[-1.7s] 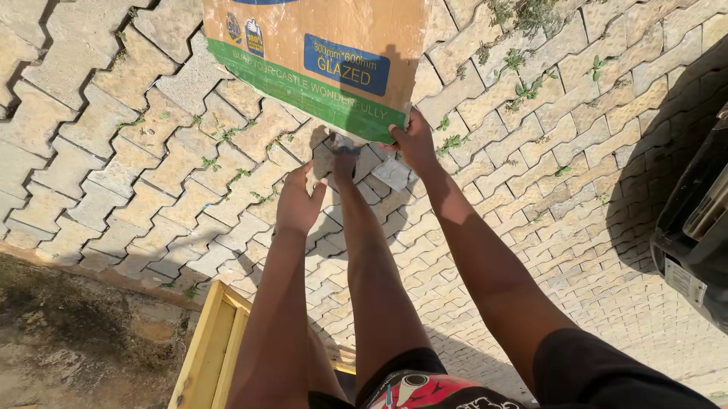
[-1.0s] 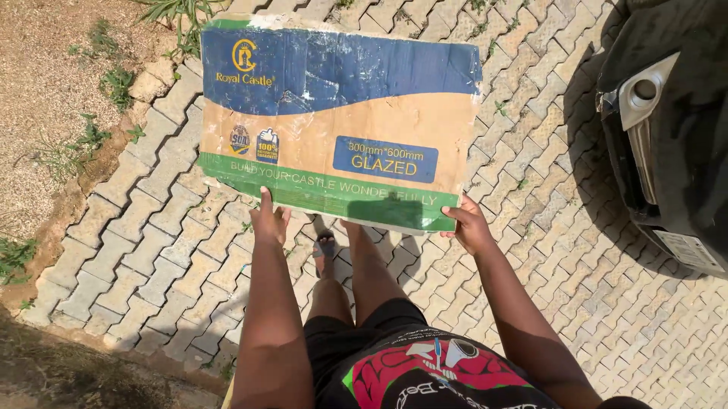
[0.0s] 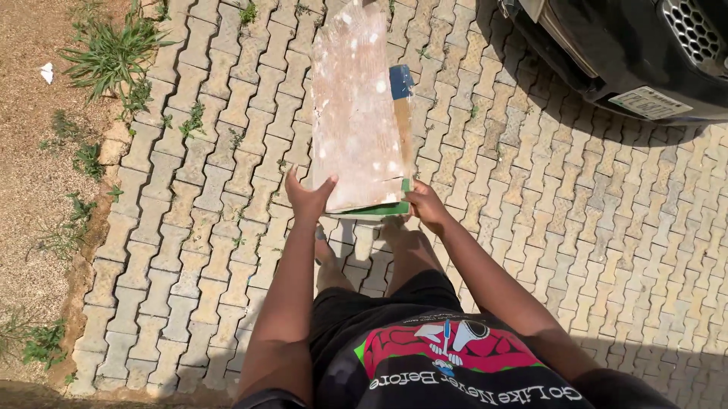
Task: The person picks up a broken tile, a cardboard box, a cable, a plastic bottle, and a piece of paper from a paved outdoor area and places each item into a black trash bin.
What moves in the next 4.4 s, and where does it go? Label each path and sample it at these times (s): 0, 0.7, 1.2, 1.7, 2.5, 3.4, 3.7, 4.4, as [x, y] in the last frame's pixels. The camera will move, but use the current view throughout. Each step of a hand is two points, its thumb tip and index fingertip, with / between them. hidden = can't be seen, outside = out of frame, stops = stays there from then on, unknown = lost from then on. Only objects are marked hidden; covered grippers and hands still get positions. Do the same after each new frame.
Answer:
Royal Castle cardboard sheet with stained back: [359, 111] [477, 104] [582, 123] [715, 160] outside outside outside outside
left hand: [337, 178]/[297, 164] [456, 172]/[391, 159] [535, 147]/[483, 142] [648, 164]/[617, 141] outside outside outside outside
right hand: [404, 196]/[399, 188] [537, 155]/[494, 164] [589, 200]/[579, 192] [670, 230]/[667, 228] outside outside outside outside

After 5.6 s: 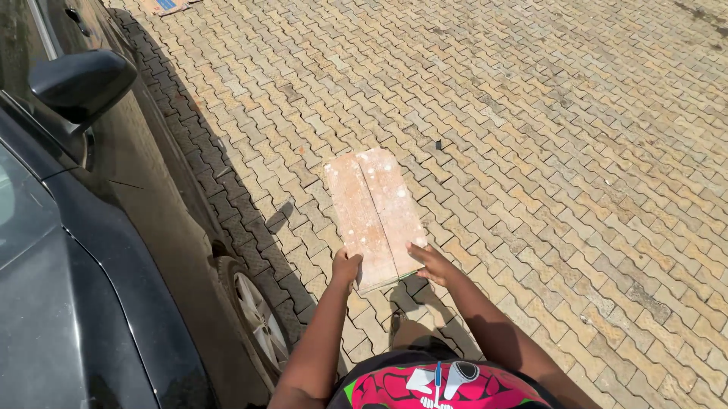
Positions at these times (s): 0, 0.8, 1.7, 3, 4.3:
Royal Castle cardboard sheet with stained back: [374, 217] [297, 124] [256, 20] outside outside
left hand: [357, 255]/[355, 254] [296, 150]/[293, 153] [255, 49]/[256, 58] outside outside
right hand: [411, 243]/[415, 249] [321, 157]/[324, 161] [283, 27]/[279, 43] outside outside

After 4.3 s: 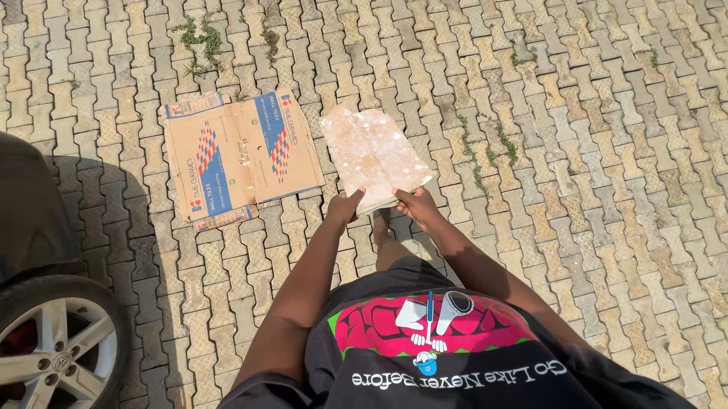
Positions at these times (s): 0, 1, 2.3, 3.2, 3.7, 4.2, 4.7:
Royal Castle cardboard sheet with stained back: [374, 156] outside outside outside outside outside outside
left hand: [361, 190]/[356, 205] outside outside outside outside outside outside
right hand: [396, 191]/[403, 196] outside outside outside outside outside outside

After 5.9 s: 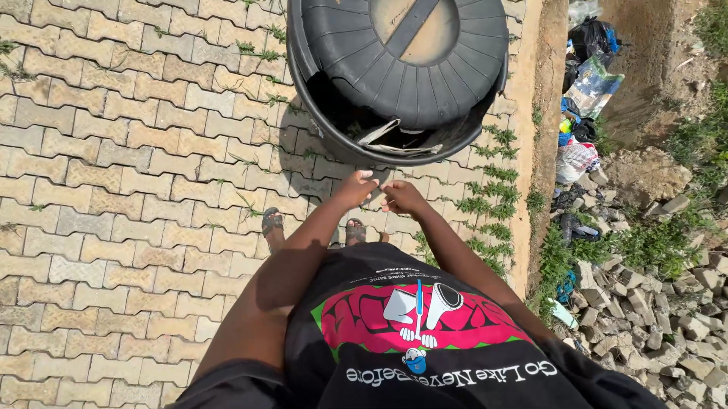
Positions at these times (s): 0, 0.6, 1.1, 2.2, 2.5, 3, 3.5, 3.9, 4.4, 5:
Royal Castle cardboard sheet with stained back: [395, 140] [374, 134] [374, 133] hidden hidden hidden hidden hidden hidden hidden
left hand: [374, 181]/[368, 175] [341, 173]/[339, 168] [312, 186]/[315, 181] [209, 178]/[202, 167] [67, 197]/[99, 203] outside outside outside outside outside
right hand: [384, 189]/[383, 192] [369, 152]/[366, 141] [342, 154]/[355, 134] [228, 204]/[236, 194] outside/[14, 196] outside outside outside outside outside

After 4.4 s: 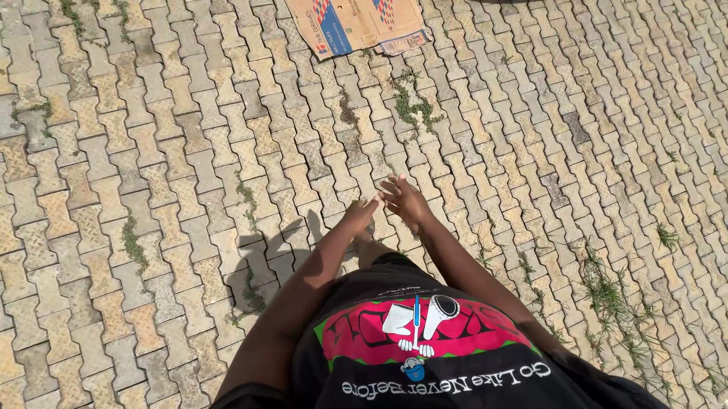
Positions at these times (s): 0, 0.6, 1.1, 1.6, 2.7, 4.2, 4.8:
flattened Time Ceramics cardboard box: [358, 23] [358, 23] [358, 23] [358, 23] [355, 64] outside outside
left hand: [383, 200]/[368, 203] [360, 57]/[353, 74] outside outside [366, 19]/[362, 28] outside outside
right hand: [402, 175]/[390, 176] [361, 59]/[356, 63] outside outside [398, 45]/[405, 66] outside outside

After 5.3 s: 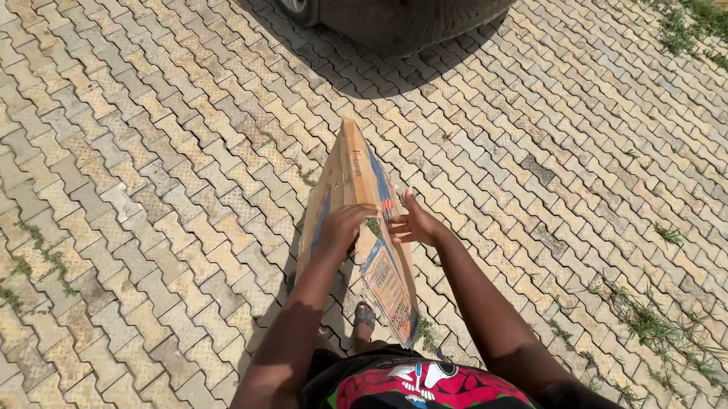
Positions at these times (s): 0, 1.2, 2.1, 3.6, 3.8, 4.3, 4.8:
flattened Time Ceramics cardboard box: [357, 222] [394, 259] [556, 357] outside outside outside outside
left hand: [357, 216]/[378, 213] [278, 335]/[276, 314] outside outside outside outside outside
right hand: [412, 185]/[402, 200] [454, 375]/[458, 334] outside outside outside outside outside

